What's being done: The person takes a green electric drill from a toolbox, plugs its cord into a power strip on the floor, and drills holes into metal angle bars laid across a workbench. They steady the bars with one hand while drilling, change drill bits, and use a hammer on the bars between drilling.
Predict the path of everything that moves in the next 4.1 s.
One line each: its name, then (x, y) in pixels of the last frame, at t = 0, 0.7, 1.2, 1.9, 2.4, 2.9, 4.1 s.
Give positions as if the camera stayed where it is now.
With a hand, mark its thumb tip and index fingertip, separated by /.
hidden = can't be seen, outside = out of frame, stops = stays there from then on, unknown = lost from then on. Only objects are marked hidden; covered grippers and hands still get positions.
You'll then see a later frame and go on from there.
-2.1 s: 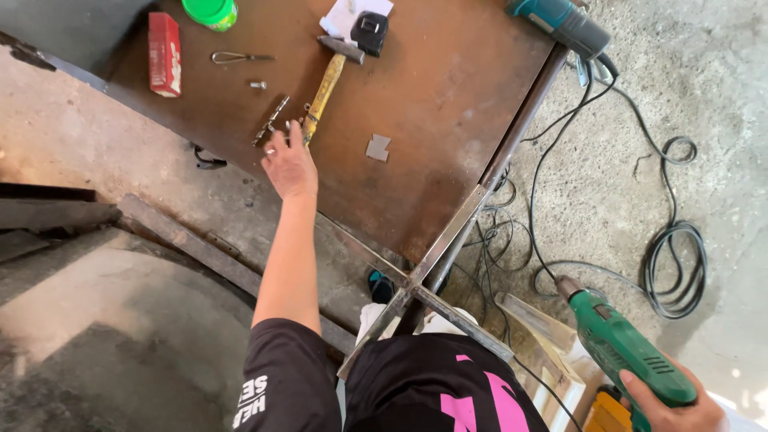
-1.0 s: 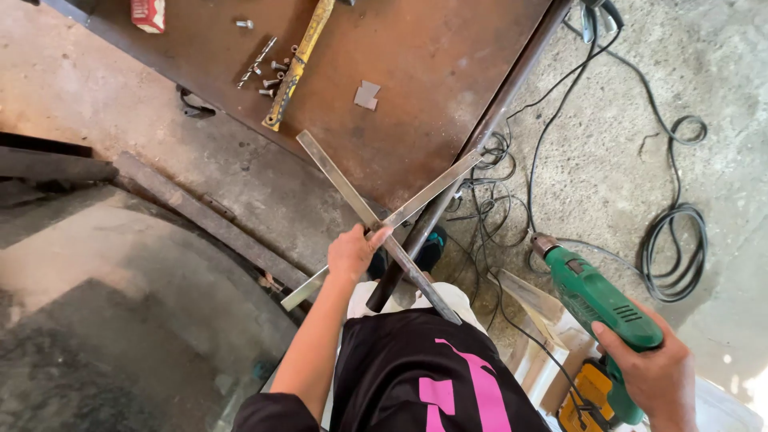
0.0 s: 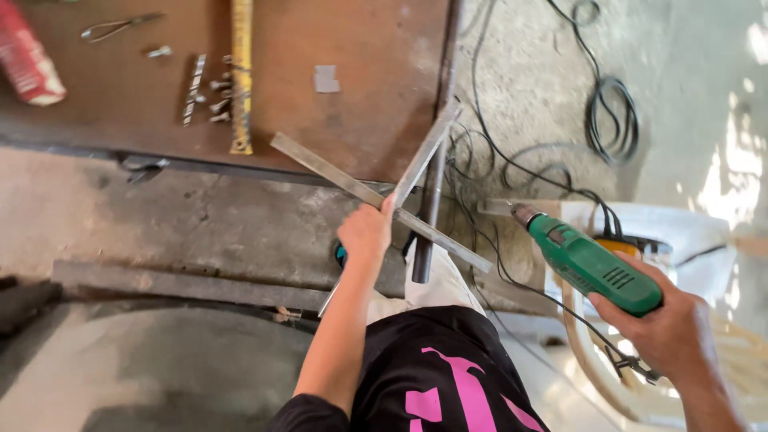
green electric drill: (590, 264) (596, 331) (545, 324) (550, 308) (545, 288) (542, 292) (539, 295)
cross of metal angle bars: (389, 209) (395, 211) (391, 206) (395, 204) (397, 199) (400, 194) (401, 192)
left hand: (392, 197)/(369, 216) (424, 174)/(407, 146) stops
right hand: (597, 300)/(621, 258) (602, 366)/(624, 324) (544, 356)/(570, 324) (551, 341)/(572, 309) (546, 318)/(565, 282) (543, 327)/(560, 282) (544, 340)/(550, 283)

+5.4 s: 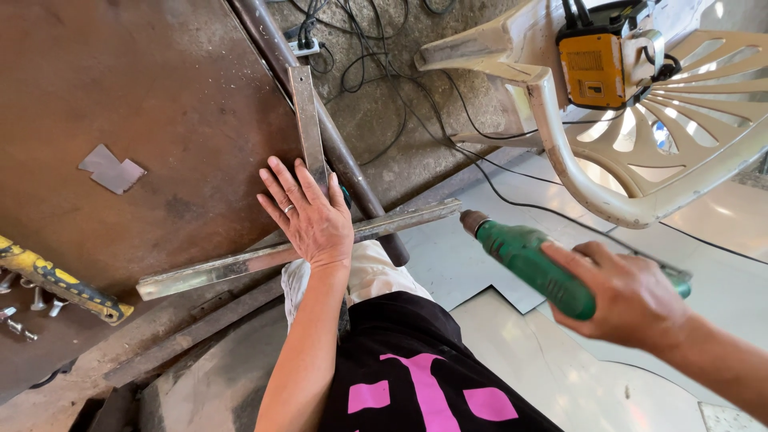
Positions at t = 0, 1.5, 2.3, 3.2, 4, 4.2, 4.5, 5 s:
green electric drill: (529, 262) (525, 259) (537, 310) (123, 382) (79, 375) (75, 374) (76, 371) (63, 378)
left hand: (333, 176)/(293, 160) (332, 176)/(293, 160) (341, 265)/(333, 270) (324, 266)/(331, 271) (327, 266)/(336, 273) stops
right hand: (552, 306)/(543, 242) (538, 300)/(542, 242) (554, 353)/(570, 294) (170, 411)/(127, 352) (109, 404)/(87, 348) (101, 403)/(93, 349) (99, 401)/(84, 342) (85, 409)/(73, 350)

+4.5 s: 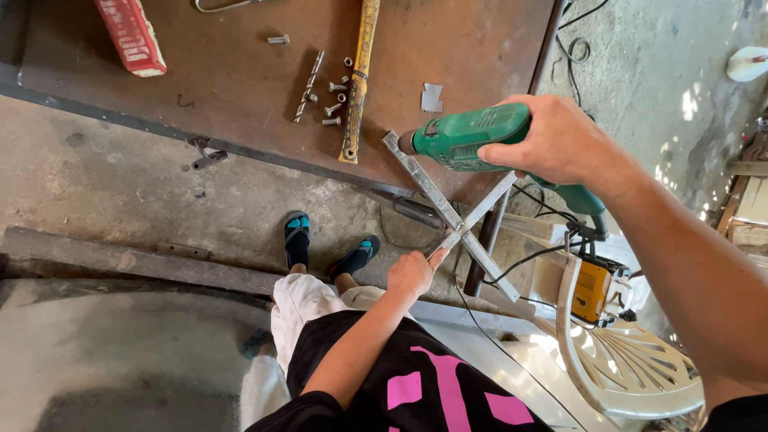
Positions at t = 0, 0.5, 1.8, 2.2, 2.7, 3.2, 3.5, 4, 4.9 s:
green electric drill: (468, 137) (467, 134) (467, 134) (466, 133) (464, 137) (464, 139) (455, 138) (441, 134) (433, 121)
right hand: (486, 154)/(490, 129) (485, 150)/(488, 127) (484, 152)/(487, 130) (483, 150)/(488, 126) (481, 155)/(486, 130) (481, 157)/(485, 130) (472, 160)/(479, 124) (457, 160)/(464, 119) (451, 148)/(452, 106)

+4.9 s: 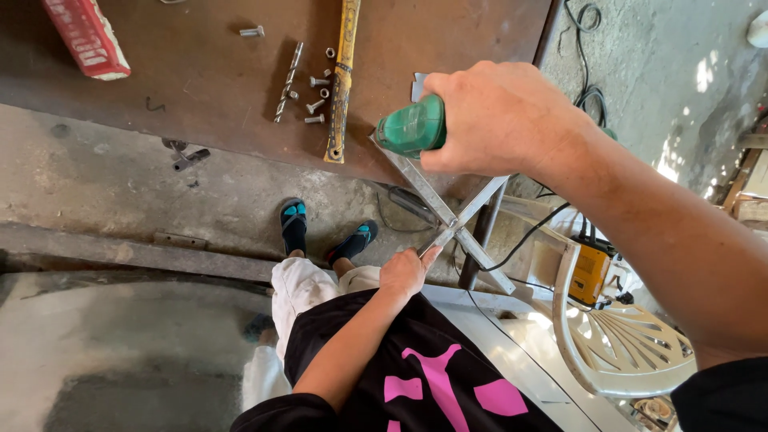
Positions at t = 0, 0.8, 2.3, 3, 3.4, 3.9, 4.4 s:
green electric drill: (412, 128) (552, 206) (475, 183) (458, 142) stops
small notched metal plate: (418, 86) (418, 86) (418, 86) (396, 75) (393, 105) (384, 108) (373, 111)
left hand: (439, 248)/(414, 265) (433, 249)/(407, 264) (448, 115)/(426, 144) (387, 52)/(377, 52) (393, 100)/(365, 95) (390, 73)/(376, 78) (372, 102)/(379, 97)
right hand: (431, 159)/(433, 110) (565, 242)/(577, 211) (470, 202)/(477, 186) (441, 163)/(479, 155) (440, 163)/(477, 156) stops

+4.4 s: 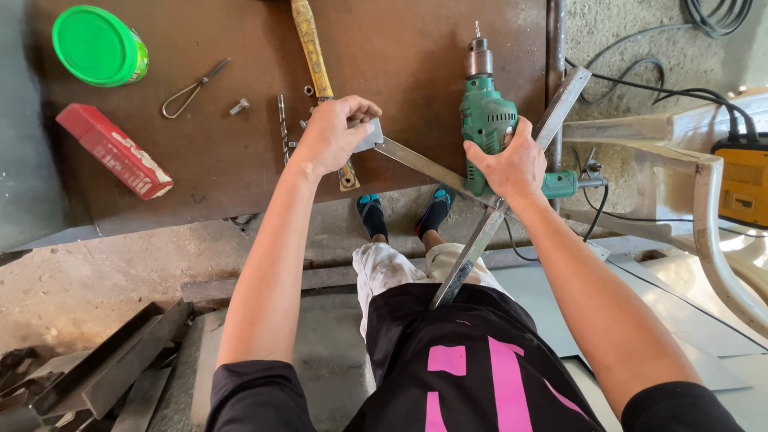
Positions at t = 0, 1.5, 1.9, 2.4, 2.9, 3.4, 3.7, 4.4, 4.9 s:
green electric drill: (486, 120) (488, 116) (487, 117) (487, 117) (486, 117) (487, 116) (492, 136) (472, 143) (413, 113)
small notched metal plate: (370, 134) (386, 134) hidden hidden hidden (389, 72) (372, 79) (372, 79) hidden
left hand: (368, 125)/(375, 114) (378, 137)/(387, 132) (379, 129)/(389, 133) (379, 133)/(387, 130) (379, 131)/(389, 132) (390, 84)/(392, 46) (458, 156)/(478, 122) (495, 170)/(473, 115) (401, 57)/(400, 81)
right hand: (467, 147)/(511, 127) (468, 146)/(513, 124) (468, 146)/(512, 125) (468, 145)/(512, 125) (468, 146)/(511, 126) (471, 144)/(516, 124) (478, 161)/(517, 140) (492, 203)/(479, 109) (429, 156)/(466, 103)

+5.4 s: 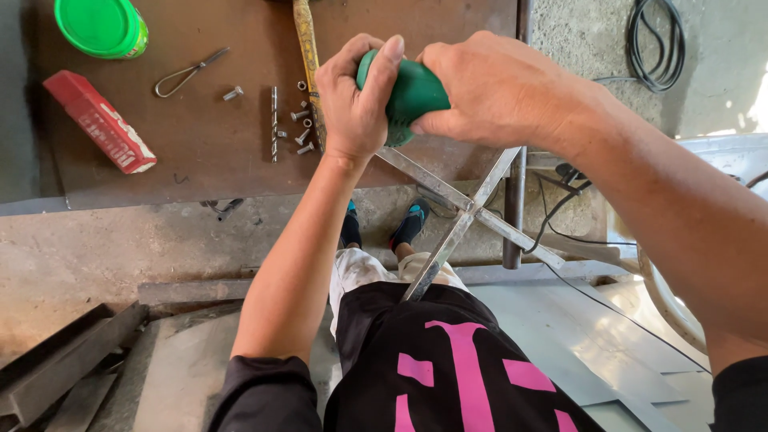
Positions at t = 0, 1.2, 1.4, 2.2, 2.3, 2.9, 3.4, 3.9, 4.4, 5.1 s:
green electric drill: (408, 96) (367, 110) (365, 105) (364, 106) (362, 106) (363, 111) (364, 113) (369, 120) (371, 128) (413, 139)
left hand: (396, 44)/(391, 65) (327, 69)/(350, 79) (324, 63)/(349, 75) (324, 65)/(348, 75) (323, 67)/(347, 76) (321, 77)/(345, 81) (322, 80)/(346, 81) (328, 91)/(351, 88) (335, 101)/(355, 95) (455, 237)/(436, 238)
right hand: (422, 130)/(445, 88) (411, 121)/(400, 102) (414, 114)/(403, 101) (413, 112)/(404, 99) (411, 114)/(403, 100) (409, 119)/(398, 101) (410, 120)/(400, 102) (414, 127)/(399, 105) (413, 129)/(401, 111) (455, 158)/(458, 125)

